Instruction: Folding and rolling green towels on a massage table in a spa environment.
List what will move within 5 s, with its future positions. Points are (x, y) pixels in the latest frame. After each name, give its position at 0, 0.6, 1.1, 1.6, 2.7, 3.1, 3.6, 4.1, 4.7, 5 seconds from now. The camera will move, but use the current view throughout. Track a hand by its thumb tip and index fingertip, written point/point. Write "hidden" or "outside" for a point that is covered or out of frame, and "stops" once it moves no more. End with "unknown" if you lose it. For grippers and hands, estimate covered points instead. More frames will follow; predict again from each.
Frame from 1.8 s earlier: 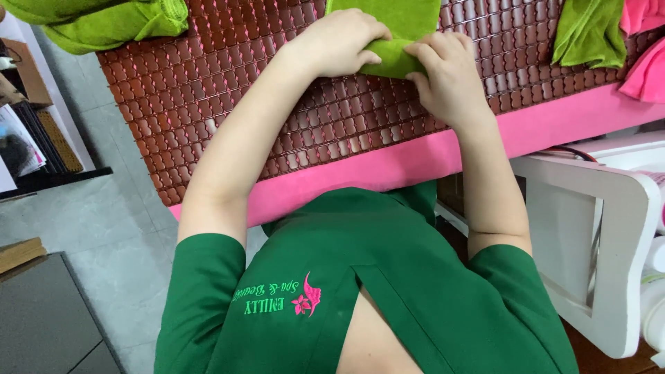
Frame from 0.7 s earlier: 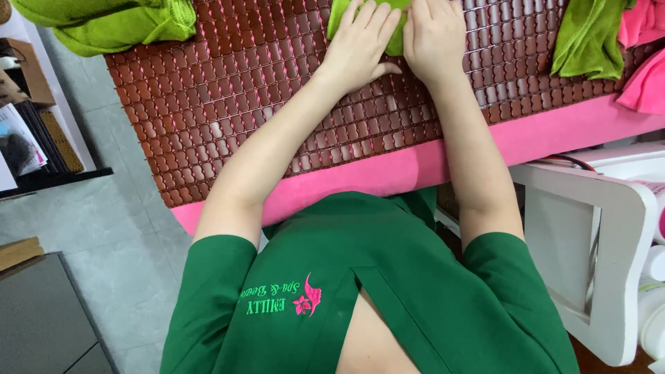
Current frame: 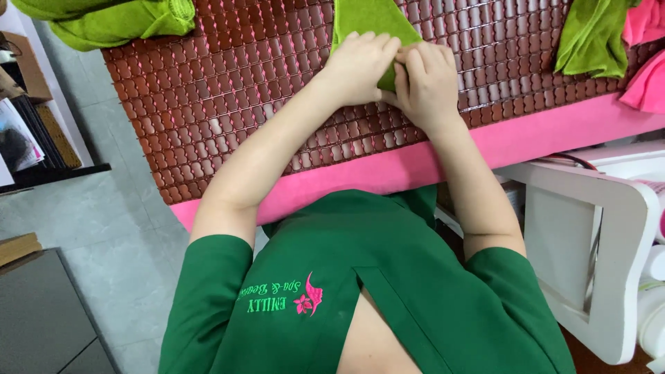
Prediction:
green towel: (376, 36) (372, 36) (374, 34) (368, 28) (380, 8) (385, 0) (402, 83) (423, 48) stops
left hand: (387, 96)/(391, 49) (403, 103)/(379, 50) (390, 86)/(380, 39) (390, 58)/(380, 15) unknown
right hand: (401, 61)/(403, 62) (398, 40)/(407, 51) (398, 41)/(403, 52) (393, 7)/(395, 16) (435, 26)/(424, 23) (450, 56)/(450, 46) (449, 54)/(460, 59) (428, 73)/(424, 78) (441, 73)/(416, 81) (430, 75)/(414, 81)

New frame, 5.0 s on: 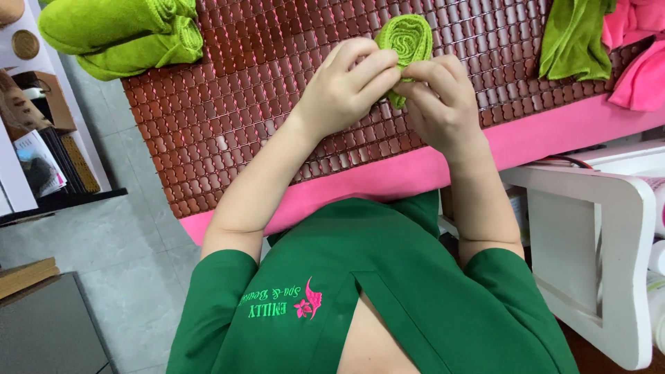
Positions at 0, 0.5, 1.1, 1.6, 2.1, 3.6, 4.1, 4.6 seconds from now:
green towel: (401, 54) (400, 52) (397, 45) (403, 50) (401, 50) outside outside outside
left hand: (392, 71)/(394, 66) (391, 64)/(391, 63) (385, 63)/(389, 61) (383, 68)/(388, 62) (381, 71)/(388, 70) (333, 24)/outside unknown
right hand: (411, 77)/(399, 84) (408, 77)/(398, 85) (419, 62)/(414, 79) (415, 55)/(405, 70) (406, 64)/(404, 67) (477, 54)/(483, 35) (497, 89)/(497, 86) (476, 75)/(478, 70)

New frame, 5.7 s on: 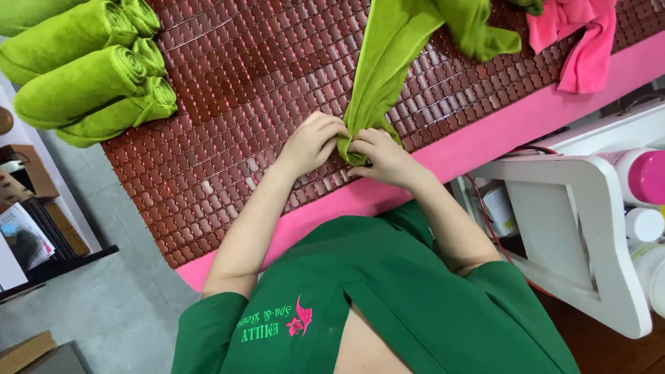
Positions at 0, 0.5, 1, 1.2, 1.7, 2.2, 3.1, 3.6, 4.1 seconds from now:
green towel: (400, 52) (386, 71) (365, 80) (356, 84) (326, 124) (338, 220) (329, 195) (283, 52) (344, 39)
left hand: (334, 138)/(347, 133) (335, 165)/(341, 162) (282, 118)/(293, 113) (302, 125)/(318, 124) (280, 149)/(299, 148) (223, 237)/(249, 232) (240, 155)/(247, 154) (212, 69)/(230, 63) (200, 85)/(222, 73)
right hand: (349, 174)/(351, 153) (397, 111)/(370, 99) (460, 84)/(456, 73) (400, 100)/(398, 83) (378, 109)/(398, 109) (558, 213)/(565, 210) (467, 173)/(455, 160) unknown

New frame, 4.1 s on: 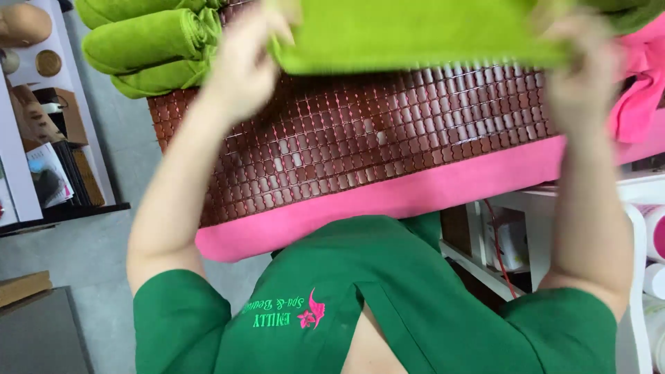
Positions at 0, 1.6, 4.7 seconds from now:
green towel: (416, 31) (406, 24) (328, 62)
right hand: (570, 65)/(558, 35) (547, 35)/(542, 31) unknown

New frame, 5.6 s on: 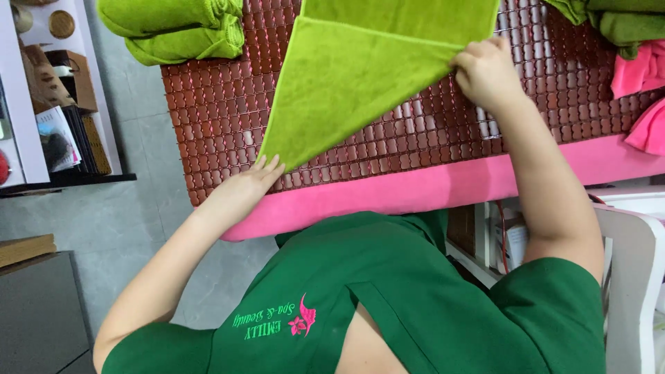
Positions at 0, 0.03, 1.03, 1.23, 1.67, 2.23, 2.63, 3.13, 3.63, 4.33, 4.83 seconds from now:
green towel: (374, 54) (374, 57) (363, 58) (371, 57) (381, 47) (380, 22) (364, 37) (373, 33) (403, 92) (407, 100) (407, 97)
left hand: (250, 189)/(283, 166) (246, 191)/(281, 170) (433, 113)/(441, 99) (428, 105)/(437, 103) (412, 105)/(446, 83) (402, 75)/(418, 40) (337, 88)/(321, 44) (369, 86)/(356, 50) (354, 112)/(370, 67) (352, 124)/(361, 76) (375, 71)/(374, 52)
right hand: (458, 62)/(451, 66) (456, 68)/(449, 70) outside outside outside outside outside outside (495, 143)/(499, 144) (602, 111)/(611, 82) (571, 112)/(565, 95)

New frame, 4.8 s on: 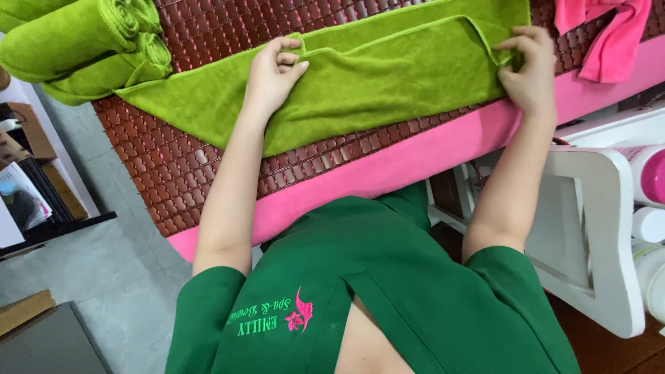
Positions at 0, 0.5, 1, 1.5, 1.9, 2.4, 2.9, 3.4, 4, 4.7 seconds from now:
green towel: (353, 81) (361, 70) (360, 72) stops
left hand: (306, 64)/(299, 45) (296, 41)/(290, 19) (300, 44)/(299, 24) (370, 101)/(355, 58) (371, 101)/(355, 57) (370, 95)/(347, 51) (261, 104)/(247, 71) (202, 130)/(180, 102) (277, 108)/(271, 77) (309, 117)/(286, 78)
right hand: (512, 63)/(502, 48) outside unknown

